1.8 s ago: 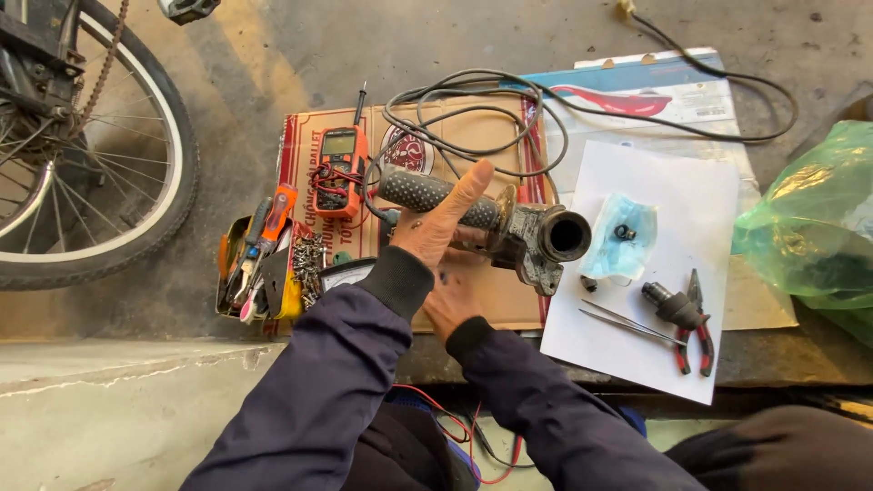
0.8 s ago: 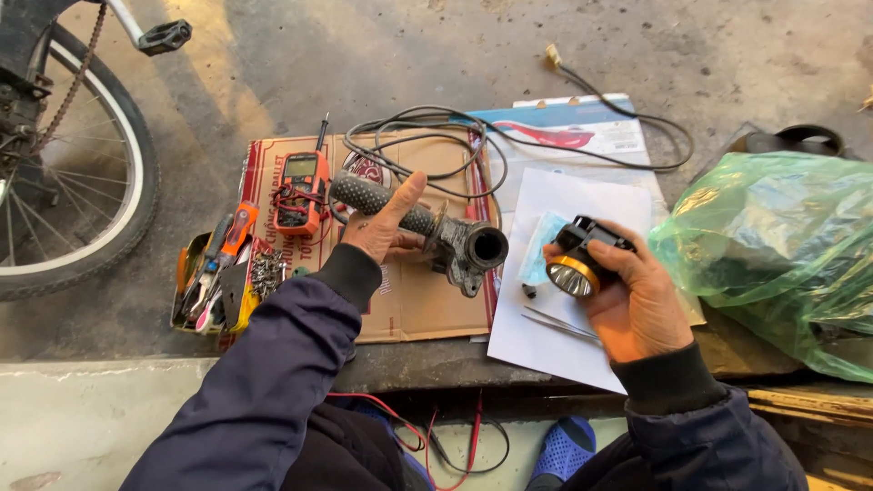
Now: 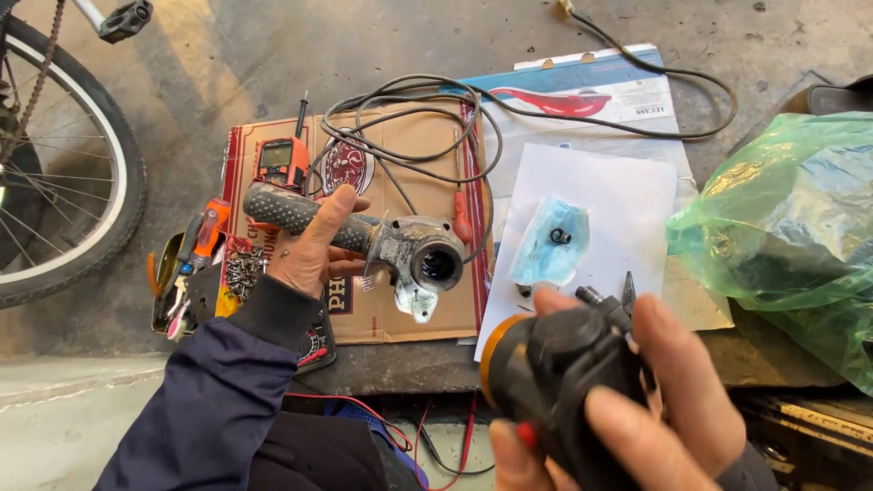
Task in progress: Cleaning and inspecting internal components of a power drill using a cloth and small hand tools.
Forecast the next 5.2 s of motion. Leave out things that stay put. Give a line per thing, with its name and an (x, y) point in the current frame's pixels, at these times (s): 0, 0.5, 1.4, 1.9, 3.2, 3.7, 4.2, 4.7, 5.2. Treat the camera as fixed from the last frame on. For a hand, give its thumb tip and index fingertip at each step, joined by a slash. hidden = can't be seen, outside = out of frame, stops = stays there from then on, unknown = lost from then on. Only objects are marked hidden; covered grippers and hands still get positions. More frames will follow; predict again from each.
power drill with dotted side handle: (379, 244) (380, 243) (378, 246) (379, 248) (384, 244) (383, 243) (385, 243) (372, 241) (359, 242)
black headlamp with gold rim: (566, 385) (563, 418) (552, 419) (685, 347) (385, 296) (392, 302) (394, 302) (380, 299) (380, 299)
metal tweezers: (562, 326) (562, 326) (562, 326) (562, 326) (562, 326) (562, 326) (562, 326) (562, 326) (586, 321)
left hand: (342, 200)/(366, 204) (345, 201)/(366, 200) (342, 213)/(364, 207) (344, 212)/(364, 209) (363, 199)/(367, 206) (364, 197)/(371, 202) (363, 197)/(375, 204) (350, 188)/(372, 192) (318, 196)/(364, 195)
right hand: (546, 425)/(651, 343) (662, 390)/(655, 423) (655, 389)/(626, 407) (639, 363)/(720, 277) (385, 307)/(385, 274) (392, 313)/(392, 275) (396, 315)/(397, 275) (596, 311)/(582, 328) (603, 309)/(606, 312)

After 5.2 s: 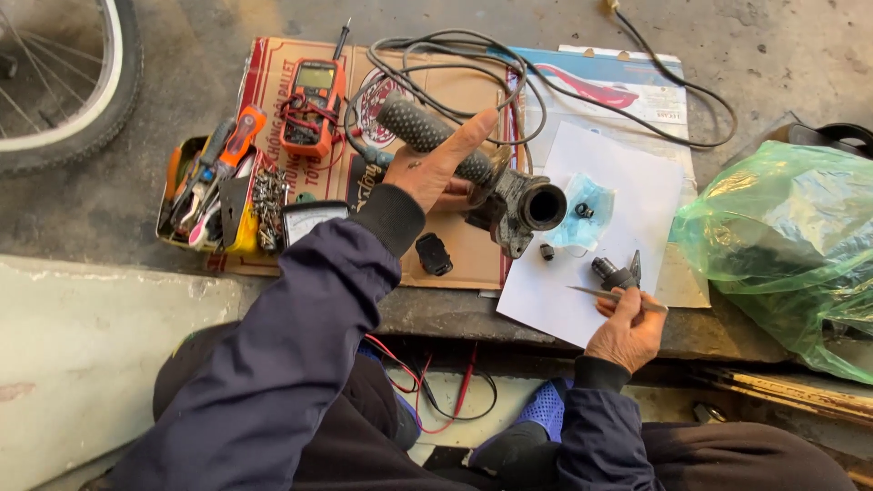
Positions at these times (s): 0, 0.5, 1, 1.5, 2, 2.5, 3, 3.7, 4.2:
metal tweezers: (618, 297) (605, 286) (591, 275) (590, 272) (579, 259) (598, 271) (588, 272) stops
left hand: (498, 123)/(479, 140) (488, 122)/(470, 136) (480, 124)/(477, 137) (479, 128)/(480, 143) (481, 128)/(482, 140) (482, 129)/(481, 144) (488, 129)/(483, 145) (516, 130)/(477, 143) (507, 125)/(483, 140)
right hand: (633, 289)/(632, 292) (591, 281)/(602, 277) (576, 271)/(587, 265) (575, 268)/(584, 264) (570, 260)/(574, 256) (580, 267)/(590, 260) (574, 271)/(584, 265) stops

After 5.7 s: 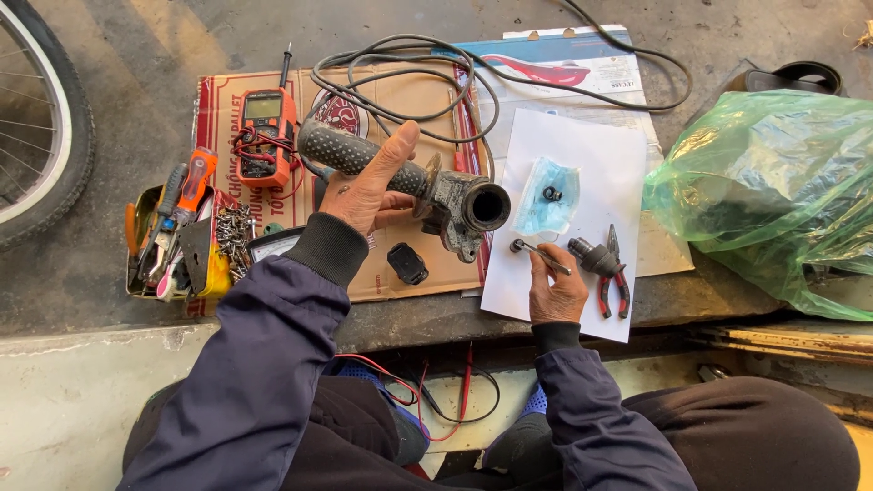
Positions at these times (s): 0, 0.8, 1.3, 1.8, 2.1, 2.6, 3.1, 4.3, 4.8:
metal tweezers: (547, 259) (606, 259) (638, 247) (572, 247) (551, 256) (548, 246) (549, 245) (534, 231) (555, 223)
small dark metal cylinder: (517, 245) (540, 229) (518, 204) (489, 201) (483, 204) (487, 204) (486, 201) hidden hidden
left hand: (415, 134)/(410, 154) (410, 126)/(405, 151) (397, 134)/(403, 152) (405, 127)/(404, 150) (402, 128)/(402, 153) (402, 135)/(403, 157) (391, 131)/(398, 154) stops
right hand: (533, 253)/(540, 247) (588, 248)/(595, 248) (615, 245)/(634, 229) (552, 235)/(558, 236) (524, 239)/(534, 238) (518, 227)/(522, 229) (519, 227)/(523, 227) (508, 217)/(508, 218) (522, 208)/(525, 205)

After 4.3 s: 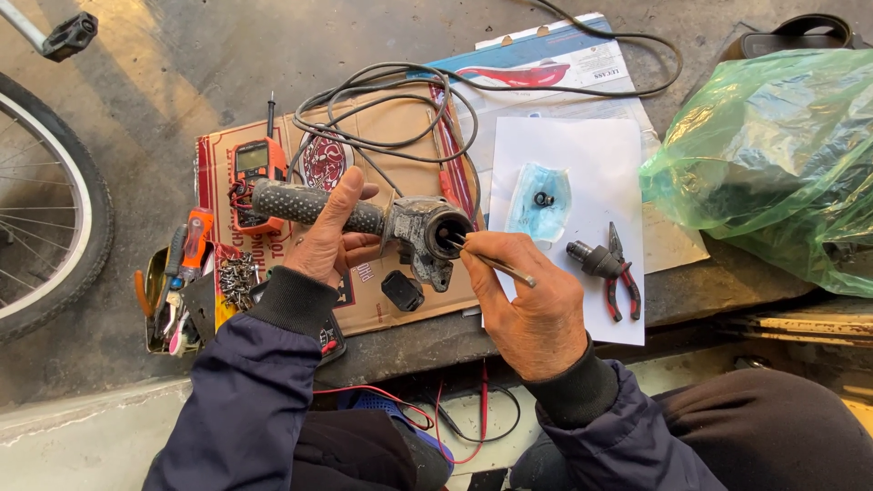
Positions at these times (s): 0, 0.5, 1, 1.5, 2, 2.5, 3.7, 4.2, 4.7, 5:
power drill with dotted side handle: (389, 224) (387, 223) (386, 227) (385, 226) (383, 223) (380, 212) hidden hidden hidden (460, 168)
metal tweezers: (492, 263) (506, 257) (509, 260) (489, 259) (499, 264) (524, 279) hidden hidden hidden (557, 268)
orange-handled screwdriver: (195, 241) (195, 241) (195, 241) (195, 241) (195, 241) (195, 241) (195, 241) (226, 226) (255, 230) (561, 325)
left hand: (352, 175)/(373, 188) (353, 175)/(372, 191) (352, 174)/(373, 189) (352, 184)/(372, 192) (354, 177)/(367, 190) (356, 154)/(297, 153) unknown
right hand: (465, 250)/(462, 253) (473, 243)/(471, 242) (473, 239)/(470, 244) (464, 248)/(466, 244) (469, 248)/(472, 255) (534, 275)/(529, 284) (212, 244)/(223, 231) (196, 213)/(226, 189) (272, 203)/(300, 183) (581, 307)/(591, 285)

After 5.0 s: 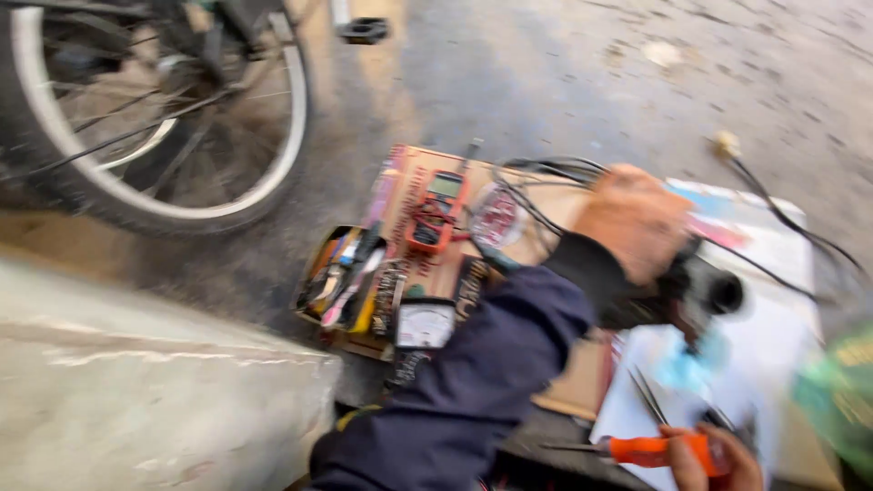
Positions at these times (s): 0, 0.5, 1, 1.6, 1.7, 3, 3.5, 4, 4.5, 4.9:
power drill with dotted side handle: (662, 280) (640, 294) (640, 289) (637, 293) (639, 287) (635, 291) (635, 292) (629, 292) (635, 293) (636, 295)
orange-handled screwdriver: (651, 451) outside outside (836, 364) outside (837, 365) (838, 367) (829, 365) (802, 364) (812, 367)
left hand: (675, 235)/(673, 227) (668, 235)/(638, 245) (658, 236)/(625, 246) (662, 242)/(621, 250) (660, 240)/(623, 248) (648, 239)/(623, 249) (646, 240)/(621, 248) (643, 240)/(616, 248) (656, 244)/(620, 251) (656, 244)/(619, 249)
right hand: (681, 443)/(697, 427) outside outside outside/(848, 389) outside outside/(850, 395) outside outside/(849, 393) outside/(795, 384) outside/(828, 395)

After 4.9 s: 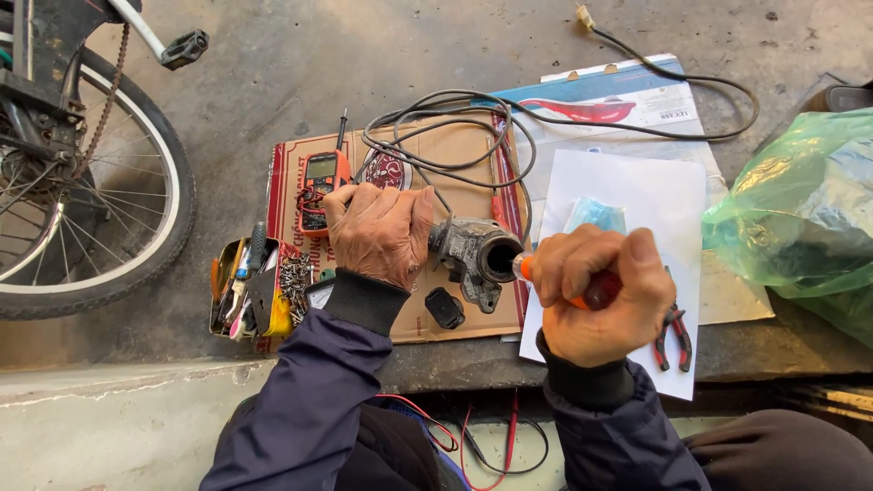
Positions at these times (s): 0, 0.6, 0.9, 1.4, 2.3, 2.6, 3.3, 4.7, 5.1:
power drill with dotted side handle: (445, 243) (457, 236) (457, 234) (454, 236) (461, 236) (465, 236) (479, 233) (474, 239) (478, 233)
black headlamp with gold rim: (445, 308) (445, 308) (445, 308) (445, 308) (445, 308) (445, 308) (706, 264) (656, 344) (664, 339)
orange-handled screwdriver: (562, 277) (709, 297) (600, 319) (579, 341) (548, 304) stops
left hand: (438, 188)/(422, 202) (440, 190)/(437, 195) (441, 188)/(435, 194) (454, 190)/(445, 186) (458, 198)/(452, 189) (460, 203)/(455, 193) (475, 207)/(472, 195) (471, 221)/(464, 201) (472, 216)/(469, 196)
right hand: (655, 237)/(583, 301) outside/(789, 328) (676, 298)/(657, 298) (639, 323)/(616, 328) (575, 317)/(583, 311) (437, 319)/(466, 287) (694, 293)/(713, 211) (585, 391)/(664, 275) (576, 376)/(666, 287)

